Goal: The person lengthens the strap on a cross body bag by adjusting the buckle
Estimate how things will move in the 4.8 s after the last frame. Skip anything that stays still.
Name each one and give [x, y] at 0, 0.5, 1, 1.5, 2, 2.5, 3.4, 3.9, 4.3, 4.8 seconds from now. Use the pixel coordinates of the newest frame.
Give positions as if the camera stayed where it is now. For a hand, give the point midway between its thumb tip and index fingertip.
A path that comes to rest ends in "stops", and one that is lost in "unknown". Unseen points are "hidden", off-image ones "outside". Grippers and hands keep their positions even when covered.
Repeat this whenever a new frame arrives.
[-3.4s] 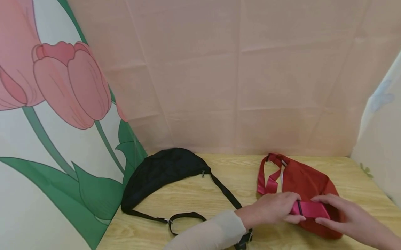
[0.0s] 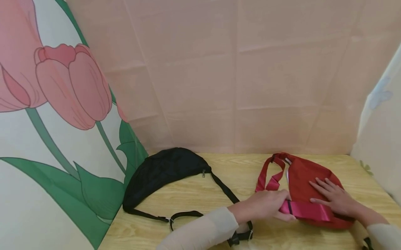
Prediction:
red crossbody bag with pink strap: [315, 189] [320, 189] [320, 190] [323, 190] [327, 189] stops
left hand: [300, 212] [294, 208] [292, 206] [290, 204] [285, 202] [284, 199] stops
right hand: [319, 190] [325, 191] [324, 190] [323, 192] [329, 193] [332, 190] [306, 203] [302, 208] [306, 206] [310, 206]

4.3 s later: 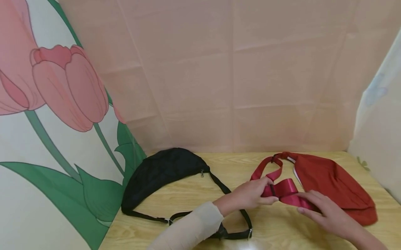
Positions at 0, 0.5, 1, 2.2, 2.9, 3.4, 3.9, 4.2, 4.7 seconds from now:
right hand: [304, 203] [308, 203] [313, 204] [320, 205] [323, 205] [323, 205] [326, 204] stops

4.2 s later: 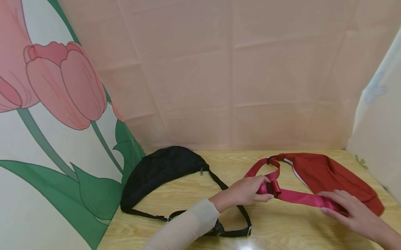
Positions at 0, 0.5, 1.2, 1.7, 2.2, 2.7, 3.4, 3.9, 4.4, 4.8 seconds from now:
left hand: [278, 191] [277, 190] [277, 190] [276, 190] [273, 189] [273, 189] [272, 191] [272, 196] [269, 202] [267, 204]
right hand: [326, 203] [328, 203] [329, 203] [331, 202] [334, 202] [333, 203] [332, 205] [329, 209] [323, 191] [316, 169]

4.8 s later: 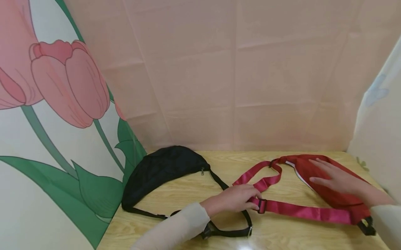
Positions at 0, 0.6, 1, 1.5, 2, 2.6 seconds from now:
red crossbody bag with pink strap: [332, 183] [339, 180] [344, 177] stops
left hand: [268, 205] [266, 213] [266, 211] [272, 211] [271, 215] [259, 202]
right hand: [318, 171] [320, 174] [324, 171] [325, 171] [318, 163] [308, 158]

